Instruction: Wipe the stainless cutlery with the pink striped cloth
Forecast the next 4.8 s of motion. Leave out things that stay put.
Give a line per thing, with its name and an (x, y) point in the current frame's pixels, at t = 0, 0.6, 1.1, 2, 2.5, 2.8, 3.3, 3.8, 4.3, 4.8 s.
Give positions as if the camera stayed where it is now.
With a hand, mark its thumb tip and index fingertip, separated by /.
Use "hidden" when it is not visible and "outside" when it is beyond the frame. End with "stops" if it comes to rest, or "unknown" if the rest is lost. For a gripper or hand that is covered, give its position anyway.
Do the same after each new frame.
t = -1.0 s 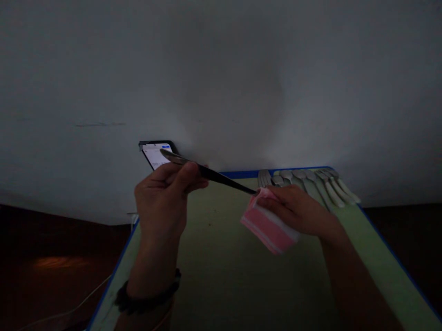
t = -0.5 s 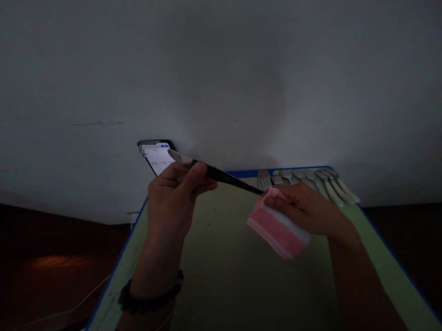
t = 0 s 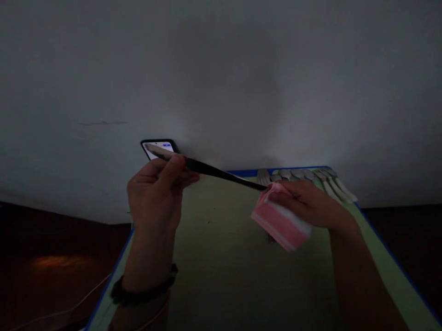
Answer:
pink and white striped cloth: (279, 221) (267, 223) (276, 221) (263, 220) (273, 226) (257, 222) (260, 228) (264, 228) (269, 226) (283, 212)
stainless table knife: (211, 171) (249, 185) (216, 168) (223, 170) (241, 180) (237, 180) (247, 186) (215, 170) (214, 169) (229, 175)
left hand: (184, 159)/(182, 168) (228, 171)/(221, 175) (187, 154)/(185, 160) (211, 161)/(208, 164) (233, 174)/(229, 177) (230, 171)/(226, 176) (238, 176)/(235, 180) (202, 160)/(194, 168) (199, 160)/(194, 165) (210, 167)/(212, 166)
right hand: (270, 198)/(275, 207) (257, 198)/(269, 209) (267, 197)/(272, 205) (255, 198)/(258, 206) (262, 201)/(272, 210) (248, 201)/(256, 206) (253, 199)/(262, 213) (254, 203)/(262, 213) (258, 202)/(265, 213) (272, 196)/(278, 201)

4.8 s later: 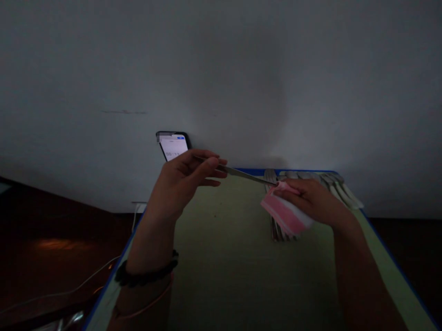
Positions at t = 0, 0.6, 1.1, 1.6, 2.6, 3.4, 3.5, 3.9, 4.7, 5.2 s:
pink and white striped cloth: (285, 211) (287, 215) (274, 222) (274, 214) (282, 223) (263, 221) (265, 219) (260, 222) (226, 251) (234, 249)
stainless table knife: (236, 173) (245, 186) (241, 193) (242, 186) (250, 189) (256, 185) (251, 182) (223, 169) (162, 167) (238, 197)
left hand: (220, 164)/(222, 163) (229, 185)/(229, 182) (235, 196)/(239, 191) (234, 179)/(241, 173) (234, 185)/(234, 189) (240, 173)/(239, 176) (235, 169)/(235, 172) (203, 154)/(203, 155) (131, 141)/(132, 145) (228, 164)/(226, 165)
right hand: (276, 194)/(281, 200) (275, 203)/(273, 198) (258, 209)/(261, 208) (265, 202)/(261, 200) (273, 202)/(277, 210) (260, 198)/(266, 208) (261, 198)/(268, 207) (255, 202)/(263, 212) (222, 231)/(229, 237) (282, 212)/(277, 211)

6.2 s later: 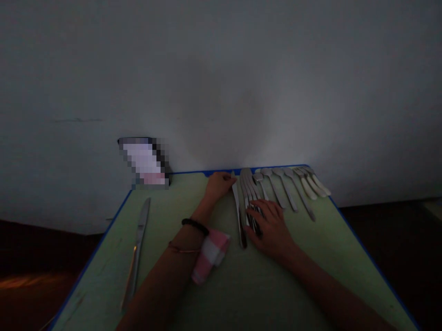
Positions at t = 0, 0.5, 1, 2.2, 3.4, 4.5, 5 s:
pink and white striped cloth: (211, 255) (211, 255) (211, 255) (211, 255) (211, 255) (211, 255) (203, 247)
stainless table knife: (238, 208) (235, 207) (235, 205) (240, 202) (242, 203) (232, 218) (232, 218)
left hand: (235, 179)/(233, 176) (238, 182)/(233, 173) (237, 207)/(234, 179) (244, 203)/(241, 180) (245, 204)/(245, 183) (215, 193)/(210, 189) (150, 224)/(147, 217)
right hand: (248, 227)/(247, 212) (247, 229)/(245, 212) (245, 238)/(245, 209) (248, 238)/(246, 211) (255, 238)/(250, 213) (245, 243)/(238, 216) (211, 264)/(206, 243)

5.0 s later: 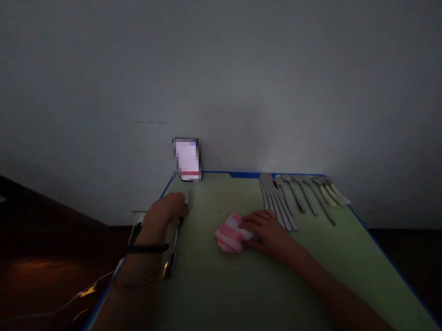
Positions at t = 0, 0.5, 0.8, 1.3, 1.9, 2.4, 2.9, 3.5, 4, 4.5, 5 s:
pink and white striped cloth: (233, 234) (276, 173) (285, 163) (278, 165) (288, 161) (266, 166) (267, 164) (268, 163) (271, 161) (315, 151) (256, 174)
stainless table knife: (178, 231) (212, 212) (249, 191) (246, 184) (244, 191) (266, 180) (282, 193) (277, 178) (277, 181) (288, 188) (270, 179)
right hand: (245, 243)/(239, 226) (286, 174)/(278, 174) (295, 162)/(289, 154) (300, 156)/(282, 156) (308, 153)/(290, 150) (296, 161)/(275, 161) unknown

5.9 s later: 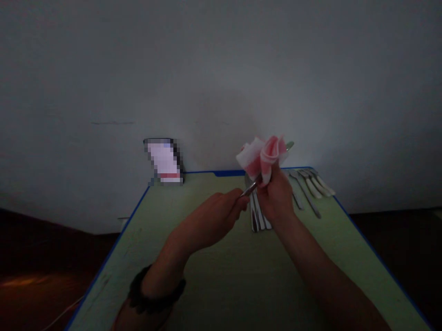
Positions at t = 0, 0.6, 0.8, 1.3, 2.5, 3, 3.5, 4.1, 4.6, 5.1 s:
pink and white striped cloth: (262, 158) (258, 161) (238, 171) (227, 180) (220, 192) (225, 187) (272, 163) (234, 184) (263, 170) (266, 170)
stainless table knife: (254, 185) (266, 176) (257, 174) (241, 185) (231, 196) (237, 200) (253, 209) (239, 205) (250, 207) (242, 208)
left hand: (248, 203)/(243, 214) (244, 211)/(244, 229) (237, 205)/(235, 222) (237, 216)/(222, 239) (229, 217)/(227, 235) (233, 222)/(229, 240) (240, 231)/(232, 253) (236, 228)/(229, 245) (241, 231)/(238, 246) (235, 227)/(234, 248)
right hand: (279, 157)/(269, 162) (271, 163)/(260, 166) (252, 174)/(247, 173) (239, 182)/(229, 183) (237, 177)/(229, 180) (240, 181)/(231, 193) (280, 157)/(266, 162) (251, 181)/(242, 197) (273, 164)/(258, 166) unknown

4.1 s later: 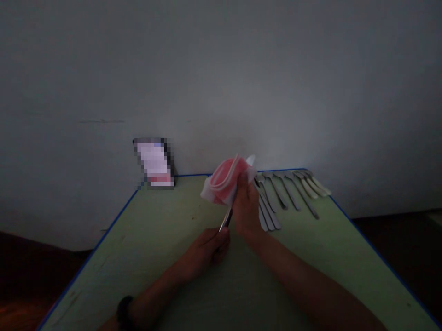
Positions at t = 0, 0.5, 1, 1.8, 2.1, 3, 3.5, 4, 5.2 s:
pink and white striped cloth: (227, 180) (256, 165) (260, 166) (264, 167) (246, 175) (237, 185) (237, 186) (237, 187) (225, 203)
stainless table knife: (232, 204) (244, 207) (235, 208) (245, 210) (240, 209) (235, 211) (241, 210) (234, 212) (229, 228)
left hand: (229, 228)/(222, 249) (234, 231)/(232, 250) (228, 228)/(227, 252) (232, 234)/(227, 245) (229, 232)/(225, 245) (229, 232)/(223, 237) (230, 235)/(224, 241) (229, 235)/(222, 241) (231, 258)/(230, 248)
right hand: (243, 176)/(235, 195) (267, 158)/(251, 162) unknown

